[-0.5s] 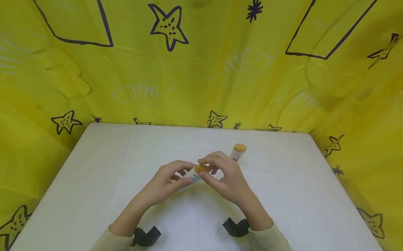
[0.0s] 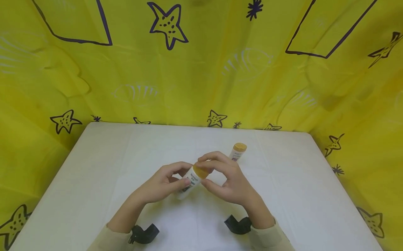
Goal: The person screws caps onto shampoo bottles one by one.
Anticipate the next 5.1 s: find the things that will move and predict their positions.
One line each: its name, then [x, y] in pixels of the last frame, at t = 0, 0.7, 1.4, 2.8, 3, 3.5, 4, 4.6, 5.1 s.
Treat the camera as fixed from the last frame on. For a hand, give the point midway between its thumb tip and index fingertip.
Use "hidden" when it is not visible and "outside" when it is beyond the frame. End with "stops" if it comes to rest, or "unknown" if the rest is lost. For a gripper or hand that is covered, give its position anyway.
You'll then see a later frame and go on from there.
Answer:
white shampoo bottle with orange cap: [191, 181] [187, 191] [190, 181] [189, 176] [189, 176] [190, 176] [190, 176] [190, 173] [189, 172]
left hand: [196, 177] [194, 188] [197, 181] [198, 178] [199, 178] [199, 176] [200, 177] [198, 173] [197, 174]
right hand: [202, 174] [201, 187] [202, 181] [203, 175] [203, 174] [203, 172] [205, 171] [205, 164] [200, 168]

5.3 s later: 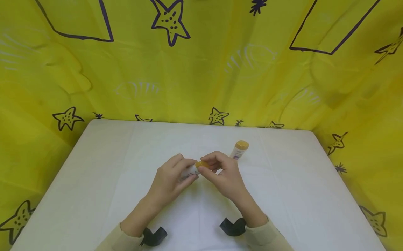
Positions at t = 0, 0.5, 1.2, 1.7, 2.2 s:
white shampoo bottle with orange cap: [191, 170] [190, 167] [191, 165] [192, 158] [189, 147]
left hand: [199, 171] [197, 168] [194, 162] [194, 156] [191, 145]
right hand: [203, 166] [202, 163] [198, 166] [199, 157] [196, 146]

